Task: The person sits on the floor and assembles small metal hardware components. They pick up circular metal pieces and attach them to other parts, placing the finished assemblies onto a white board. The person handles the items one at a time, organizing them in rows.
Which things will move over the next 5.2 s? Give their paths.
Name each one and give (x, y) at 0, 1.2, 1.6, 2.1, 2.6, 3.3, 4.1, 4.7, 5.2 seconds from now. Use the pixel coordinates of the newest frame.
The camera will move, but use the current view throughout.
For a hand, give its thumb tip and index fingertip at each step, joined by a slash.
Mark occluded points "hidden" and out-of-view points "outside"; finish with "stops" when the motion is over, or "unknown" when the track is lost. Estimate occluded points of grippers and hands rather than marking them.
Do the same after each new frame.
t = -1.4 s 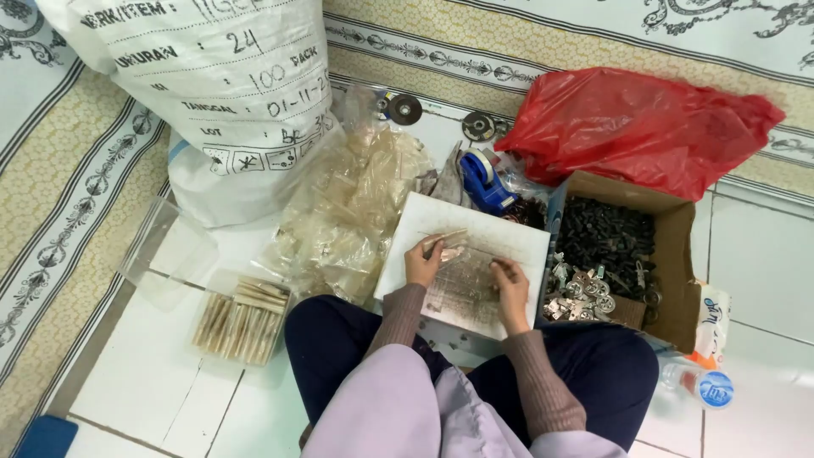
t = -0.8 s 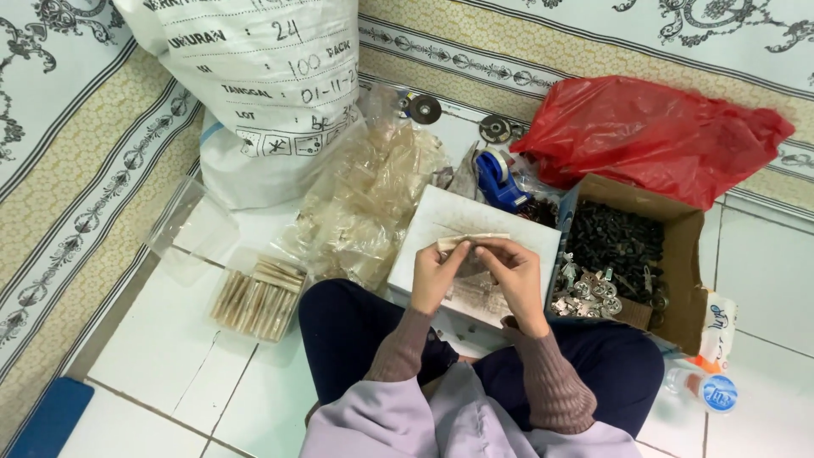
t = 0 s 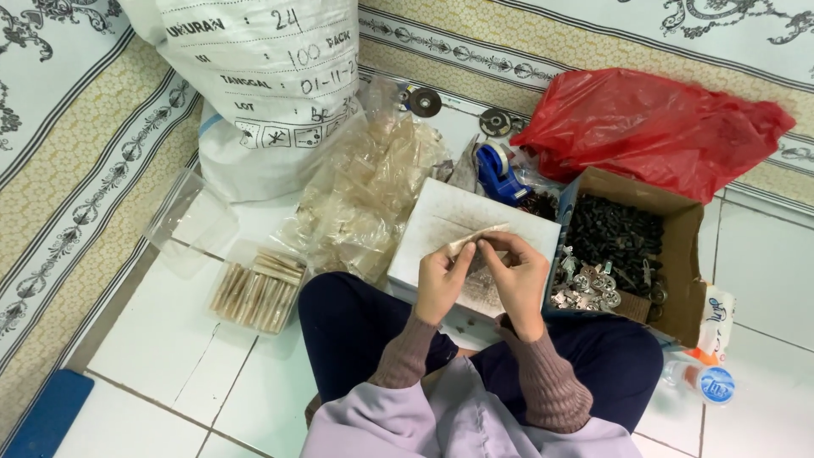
small clear plastic packet of parts: (477, 240) (488, 248) (472, 254) (387, 267) (296, 281) (245, 247) (226, 269) (212, 287) (235, 284)
left hand: (473, 239)/(473, 266) (487, 254)/(481, 241) (487, 270)/(478, 239) (391, 278)/(383, 248) (303, 289)/(294, 285) (229, 292)/(218, 289) (269, 286)/(247, 285) (261, 292)/(242, 284) (253, 290)/(226, 288)
right hand: (480, 239)/(482, 230) (494, 250)/(492, 241) (485, 245)/(480, 241) (388, 271)/(384, 266) (305, 286)/(301, 285) (241, 249)/(247, 238) (234, 261)/(224, 265) (220, 279)/(207, 272) (241, 279)/(231, 272)

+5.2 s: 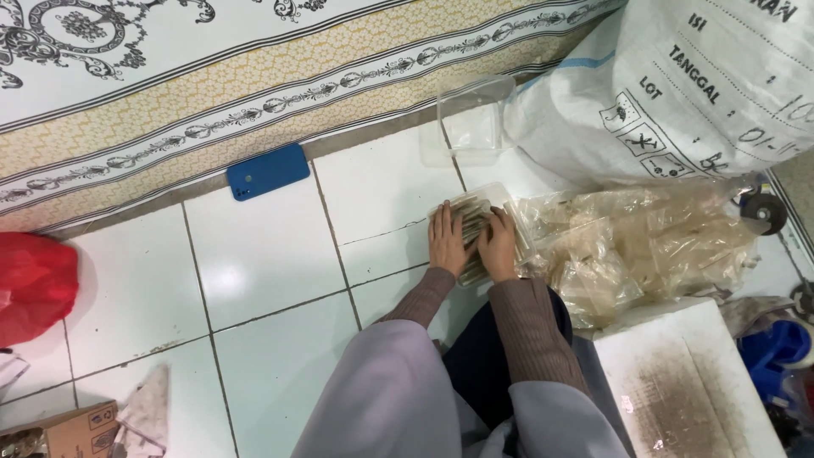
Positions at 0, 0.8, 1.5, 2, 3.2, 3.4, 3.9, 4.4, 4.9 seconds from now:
left hand: (476, 236)/(461, 215) (467, 239)/(457, 222) (473, 240)/(469, 214) (481, 255)/(472, 232) (466, 267)/(459, 256) (460, 274)/(459, 255) (476, 266)/(463, 232) (475, 266)/(463, 235) (476, 257)/(472, 229)
right hand: (487, 227)/(484, 212) (479, 253)/(477, 240) (484, 250)/(488, 233) (504, 246)/(508, 232) (474, 261)/(475, 250) (472, 261)/(474, 251) (483, 253)/(490, 225) (479, 254)/(486, 229) (497, 253)/(511, 225)

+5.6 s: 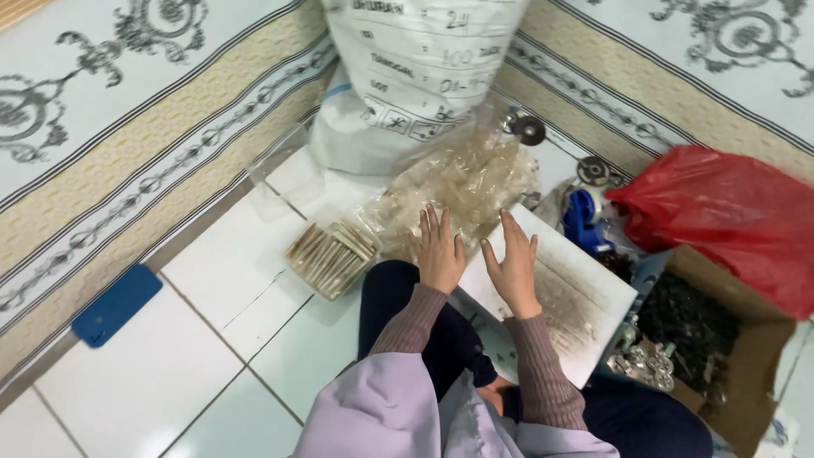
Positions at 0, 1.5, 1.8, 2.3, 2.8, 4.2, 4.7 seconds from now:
left hand: (458, 237)/(447, 209) (628, 348)/(627, 330) (626, 351)/(624, 336) (625, 355)/(626, 330) (614, 351)/(613, 341) (658, 318)/(651, 317) (668, 337)/(662, 323)
right hand: (482, 241)/(500, 211) (638, 346)/(652, 352) (631, 352)/(652, 358) (649, 345)/(670, 350) (645, 354)/(657, 346) (684, 330)/(681, 330) (677, 323)/(678, 319)

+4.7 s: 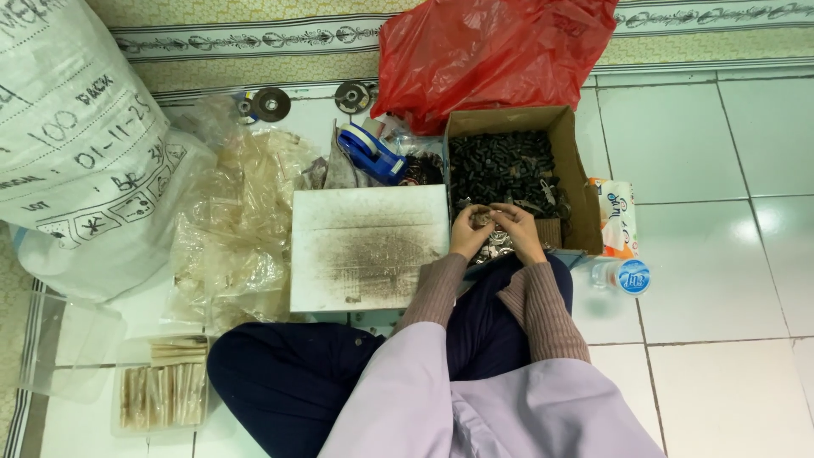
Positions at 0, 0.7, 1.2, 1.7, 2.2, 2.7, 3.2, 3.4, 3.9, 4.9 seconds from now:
round silver metal piece: (480, 219) (467, 239) (424, 262) stops
left hand: (496, 220)/(488, 210) (461, 243)/(458, 228) (418, 270)/(413, 260) (409, 270)/(407, 261) (499, 226)/(500, 209) (491, 243)/(487, 229) (487, 233)/(484, 217) (484, 215)/(483, 203) (493, 208)/(486, 203) (483, 209)/(482, 207)
right hand: (486, 210)/(489, 202) (467, 243)/(468, 228) (425, 271)/(422, 256) (433, 260)/(430, 249) (501, 225)/(504, 212) (501, 239)/(503, 229) (490, 227)/(496, 216) (491, 211)/(496, 204) (499, 204)/(500, 205) (503, 203)/(509, 195)

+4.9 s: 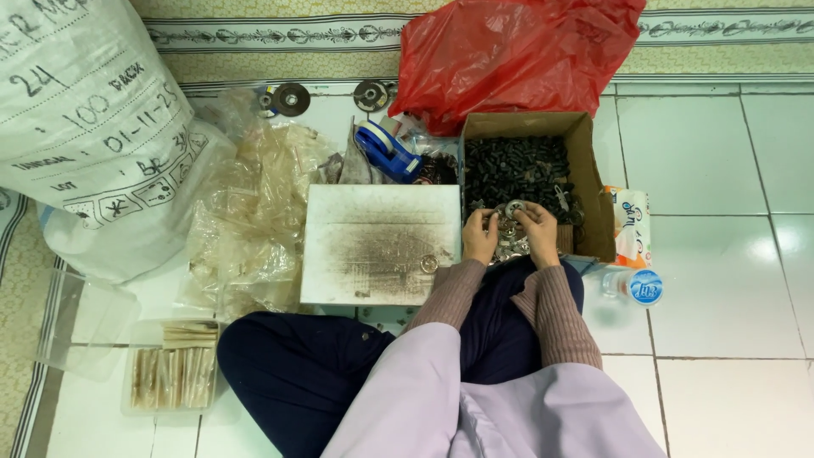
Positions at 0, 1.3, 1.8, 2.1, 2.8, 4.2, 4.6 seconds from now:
round silver metal piece: (488, 218) (379, 256) (380, 264) (379, 262) (374, 267) stops
round silver metal piece: (514, 209) (493, 229) (424, 257) (400, 266) stops
left hand: (493, 214)/(492, 212) (382, 272)/(375, 261) (383, 273)/(375, 262) (381, 271)/(376, 262) (382, 275)/(375, 263) (504, 249)/(500, 227) (503, 257)/(496, 230)
right hand: (513, 208)/(519, 202) (496, 224)/(491, 222) (415, 259)/(413, 255) (393, 278)/(389, 273) (415, 270)/(415, 261) (512, 220)/(519, 212) (501, 237)/(513, 220)

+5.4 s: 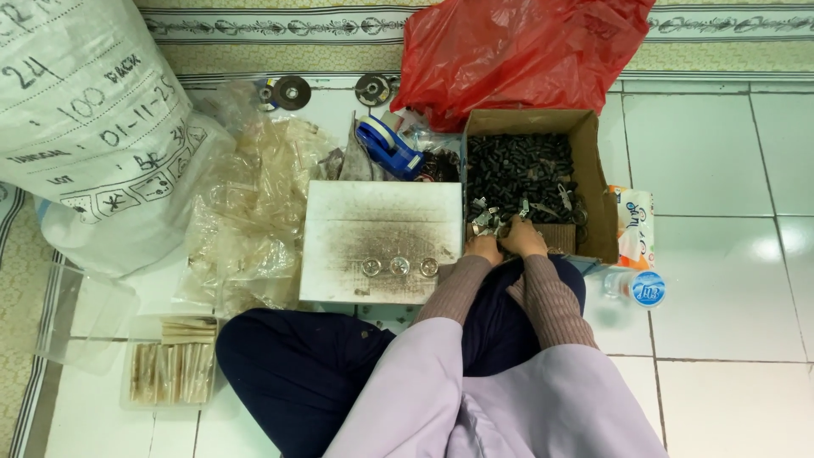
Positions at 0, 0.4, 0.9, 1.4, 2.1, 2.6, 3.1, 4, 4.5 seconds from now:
round coppery metal piece: hidden hidden hidden (498, 217) (503, 224) (435, 246) (435, 243) stops
left hand: (496, 253)/(491, 244) (502, 248)/(492, 232) (499, 247)/(493, 231) (500, 216)/(496, 211) (495, 228)/(497, 214) (420, 268)/(415, 248) (423, 267)/(412, 242) (430, 261)/(421, 241) (514, 238)/(515, 228)
right hand: (501, 239)/(514, 220) (503, 238)/(512, 219) (501, 234)/(506, 227) (503, 208)/(503, 205) (510, 225)/(513, 214) (440, 254)/(435, 246) (426, 270)/(420, 247) (462, 243)/(466, 223) (516, 226)/(528, 216)

